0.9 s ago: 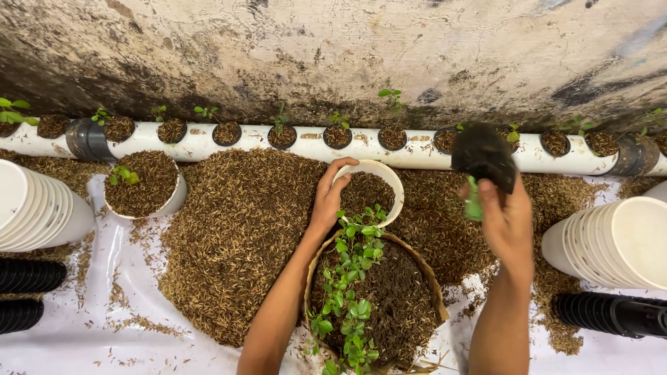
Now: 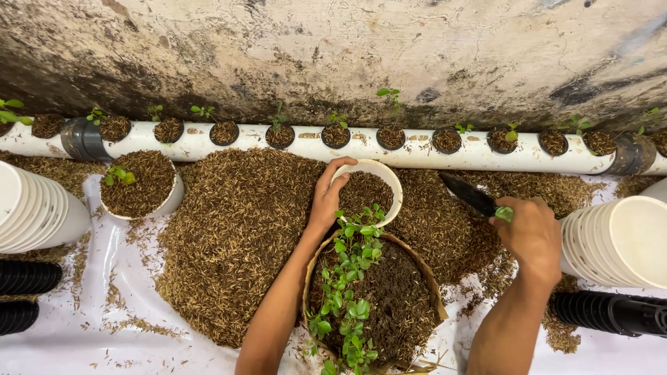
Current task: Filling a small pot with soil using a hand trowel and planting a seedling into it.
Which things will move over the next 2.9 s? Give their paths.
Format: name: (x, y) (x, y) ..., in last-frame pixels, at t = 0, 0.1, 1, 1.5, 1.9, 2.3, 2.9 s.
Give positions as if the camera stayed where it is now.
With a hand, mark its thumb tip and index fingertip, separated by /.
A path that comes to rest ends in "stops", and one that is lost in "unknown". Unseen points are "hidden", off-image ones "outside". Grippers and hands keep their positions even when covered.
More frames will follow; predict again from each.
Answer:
black hand trowel with green handle: (476, 197) (479, 193) (460, 189) (464, 183) (454, 175) (460, 191) (455, 194)
right hand: (494, 223)/(497, 201) (501, 215)/(508, 193) (467, 200)/(468, 184) (474, 193)/(481, 182) (469, 186)/(475, 171) (475, 199)/(471, 188) (463, 201)/(461, 191)

